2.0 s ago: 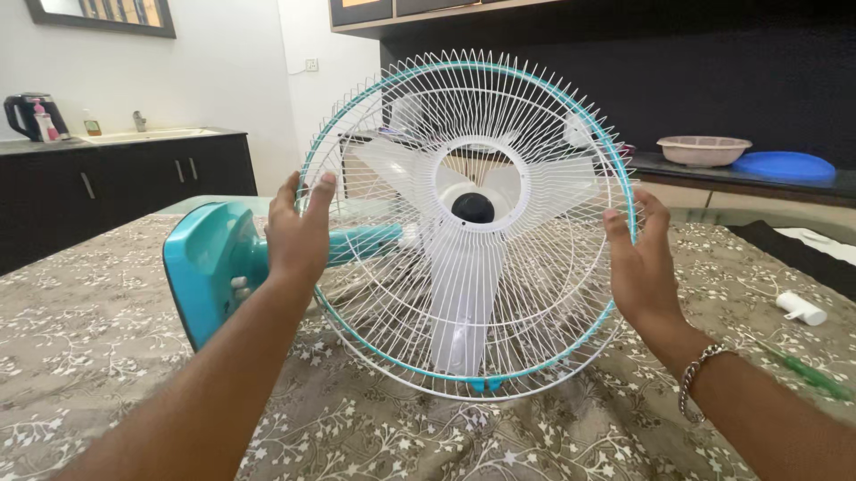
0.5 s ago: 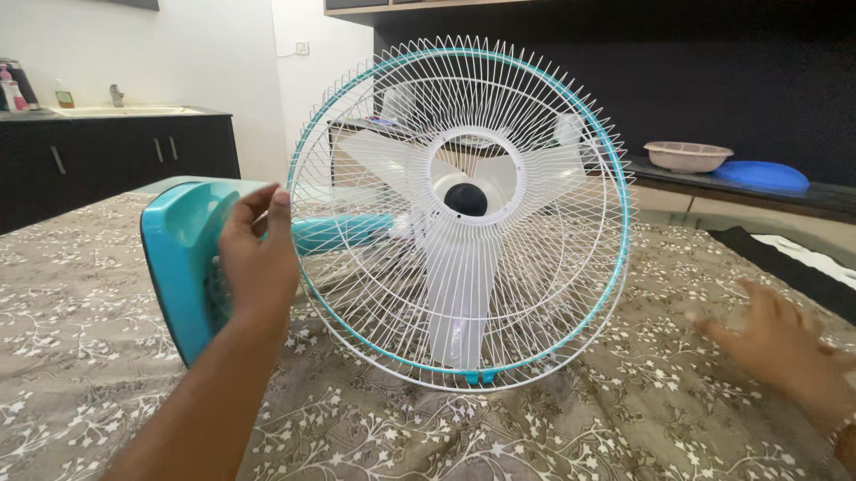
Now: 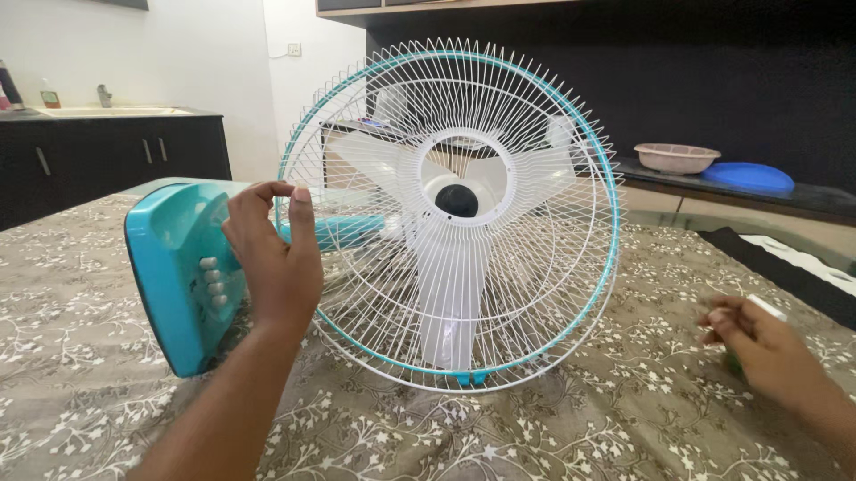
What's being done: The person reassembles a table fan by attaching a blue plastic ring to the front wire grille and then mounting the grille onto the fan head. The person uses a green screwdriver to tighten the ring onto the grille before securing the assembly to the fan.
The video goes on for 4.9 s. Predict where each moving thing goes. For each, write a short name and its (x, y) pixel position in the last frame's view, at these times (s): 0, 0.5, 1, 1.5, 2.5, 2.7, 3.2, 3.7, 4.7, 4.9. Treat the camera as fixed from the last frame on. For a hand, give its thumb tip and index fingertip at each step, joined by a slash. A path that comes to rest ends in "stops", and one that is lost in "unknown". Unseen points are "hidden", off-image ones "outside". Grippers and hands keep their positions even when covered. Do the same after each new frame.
green screwdriver: (732, 358) (725, 341) (696, 347) (677, 291) (688, 304) (755, 283) (767, 308) (724, 301) (659, 297) (646, 302)
small white plastic fan part: (768, 309) (768, 309) (768, 309) (768, 309) (768, 309) (764, 311) (758, 314) (687, 297) (636, 293) (622, 297)
left hand: (306, 195)/(288, 196) (259, 250)/(272, 252) (246, 258)/(270, 265) (252, 253)/(273, 257) (233, 256)/(273, 265) (232, 255)/(273, 268) (236, 258)/(275, 272) (241, 256)/(277, 271) stops
right hand: (723, 323)/(706, 316) (687, 345)/(700, 355) (661, 357)/(669, 361) (689, 244)/(677, 245) (651, 304)/(656, 321) (715, 291)/(729, 288) (731, 321)/(740, 311) (678, 308)/(681, 306) (635, 307)/(633, 296) (622, 313)/(620, 304)

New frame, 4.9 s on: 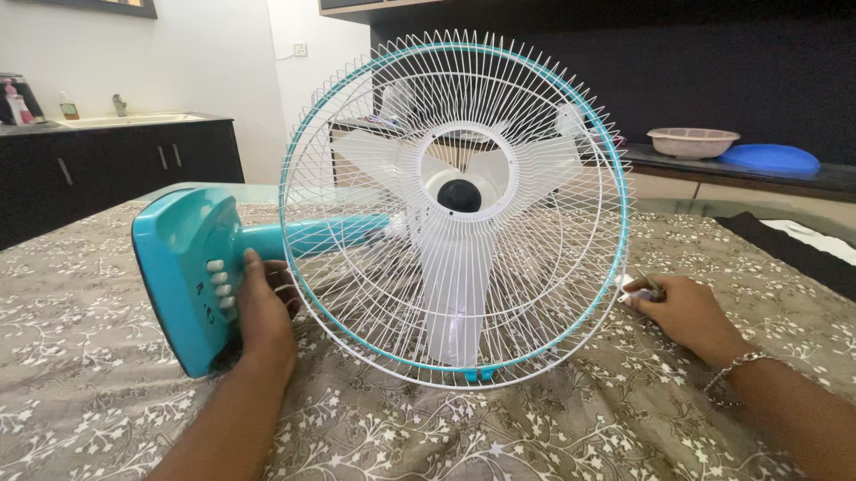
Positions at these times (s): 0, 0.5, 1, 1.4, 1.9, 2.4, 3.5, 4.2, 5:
green screwdriver: (654, 291) (658, 310) (649, 300) (641, 290) (623, 300) (677, 236) (672, 200) (664, 322) (662, 359)
left hand: (247, 255)/(281, 270) (250, 255)/(282, 269) (250, 254)/(283, 268) (272, 249)/(288, 244) (281, 244)/(291, 230) (290, 216)/(264, 193) (440, 223)/(420, 188) (413, 175)/(405, 147) (273, 105)/(327, 88)
right hand: (630, 303)/(628, 293) (630, 325)/(652, 334) (608, 299)/(620, 307) (624, 267)/(614, 279) (614, 257)/(599, 270) (675, 183)/(661, 193) (677, 137)/(659, 158) (655, 333)/(644, 314) (767, 112)/(670, 91)

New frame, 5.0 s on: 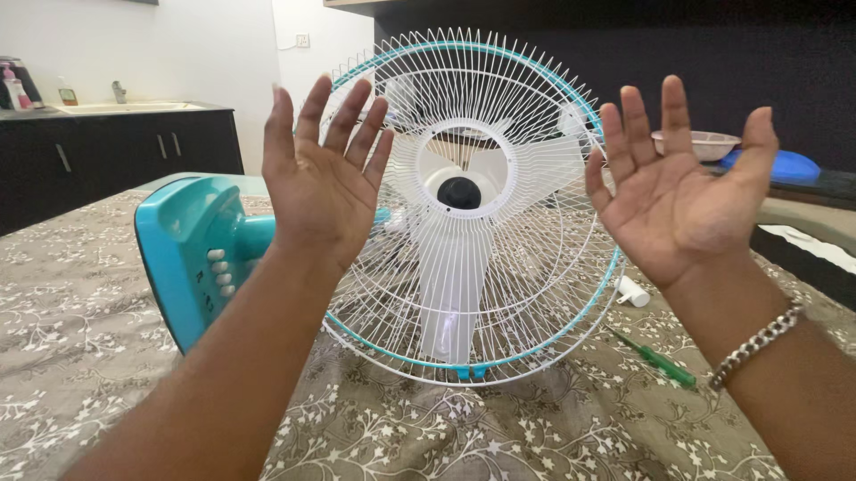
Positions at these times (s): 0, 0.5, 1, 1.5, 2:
left hand: (277, 99)/(331, 83) (277, 135)/(323, 113) (270, 141)/(321, 117) (275, 144)/(323, 120) (259, 129)/(310, 102)
right hand: (770, 117)/(674, 95) (682, 147)/(605, 124) (676, 154)/(603, 130) (674, 155)/(606, 132) (680, 148)/(616, 128)

